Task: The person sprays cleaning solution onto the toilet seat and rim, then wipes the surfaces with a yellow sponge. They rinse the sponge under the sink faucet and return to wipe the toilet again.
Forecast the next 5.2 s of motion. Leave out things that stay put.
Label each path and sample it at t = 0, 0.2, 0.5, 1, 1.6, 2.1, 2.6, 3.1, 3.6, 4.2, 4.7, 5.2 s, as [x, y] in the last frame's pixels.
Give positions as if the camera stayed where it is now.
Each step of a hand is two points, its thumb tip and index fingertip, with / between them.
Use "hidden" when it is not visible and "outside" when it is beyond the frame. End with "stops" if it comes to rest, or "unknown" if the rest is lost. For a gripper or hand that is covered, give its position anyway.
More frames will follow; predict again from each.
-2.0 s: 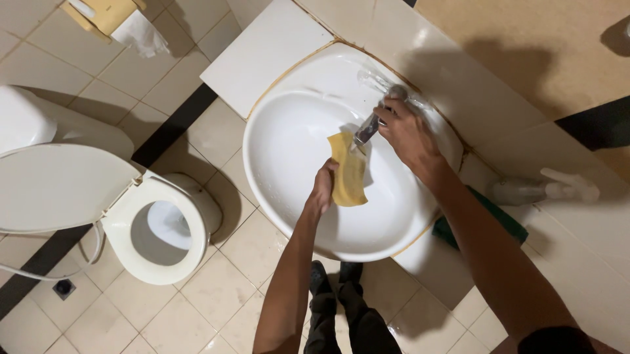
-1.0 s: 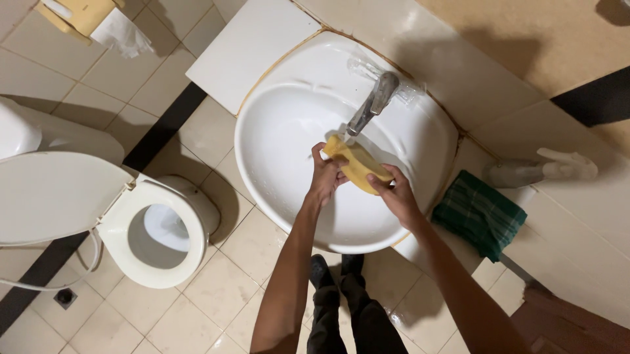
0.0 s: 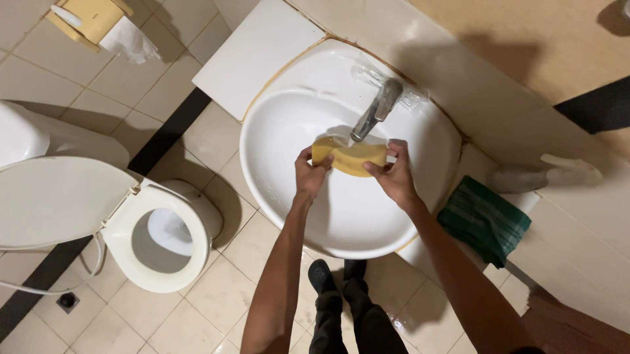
yellow sponge: [349, 155] [334, 156] [316, 156] [324, 148] [345, 148] [353, 149] [329, 146] [350, 151] [351, 146] [334, 144] [364, 144] [360, 149]
left hand: [331, 154]/[320, 148] [317, 156]/[304, 150] [299, 161]/[287, 154] [312, 157]/[298, 149] [334, 152]/[317, 143] [343, 151]/[327, 138] [312, 154]/[303, 145] [329, 160]/[321, 141] [331, 152]/[327, 133] [317, 154]/[310, 140] [351, 146]/[340, 129] [352, 161]/[334, 135]
right hand: [366, 164]/[387, 143] [354, 161]/[365, 144] [340, 159]/[345, 151] [353, 146]/[355, 137] [370, 149]/[366, 139] [368, 153]/[370, 142] [342, 158]/[361, 137] [361, 163]/[377, 134] [364, 158]/[380, 133] [353, 153]/[363, 135] [381, 151]/[392, 140] [373, 163]/[390, 139]

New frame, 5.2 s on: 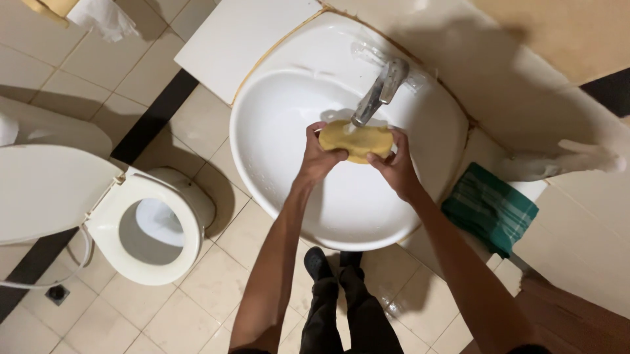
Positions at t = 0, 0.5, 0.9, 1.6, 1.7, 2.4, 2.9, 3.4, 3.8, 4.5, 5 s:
yellow sponge: [355, 141] [345, 142] [334, 134] [350, 130] [357, 129] [353, 143] [324, 133] [338, 139] [355, 148] [326, 135] [343, 137]
left hand: [347, 154]/[328, 125] [349, 153]/[334, 133] [337, 144]/[332, 130] [349, 141]/[337, 115] [351, 142]/[341, 114] [335, 147]/[340, 120] [327, 143]/[304, 124] [336, 150]/[330, 129] [349, 156]/[347, 129] [320, 146]/[310, 123] [340, 137]/[324, 126]
right hand: [369, 155]/[387, 129] [348, 153]/[351, 133] [347, 144]/[342, 132] [348, 138]/[365, 112] [351, 140]/[369, 115] [345, 149]/[352, 128] [325, 142]/[336, 120] [338, 146]/[354, 129] [353, 155]/[371, 138] [327, 140]/[341, 129] [369, 129]/[383, 86]

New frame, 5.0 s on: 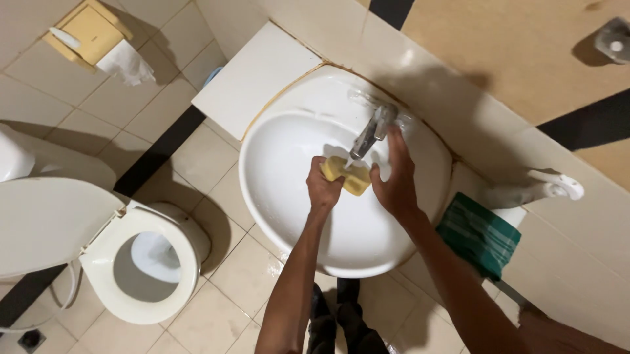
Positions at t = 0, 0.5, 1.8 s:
yellow sponge: [346, 174] [338, 178] [461, 265]
left hand: [344, 174]/[330, 163] [335, 182]/[315, 171] [452, 265]/[421, 242]
right hand: [374, 167]/[387, 132] [378, 184]/[380, 149] [476, 296]/[491, 258]

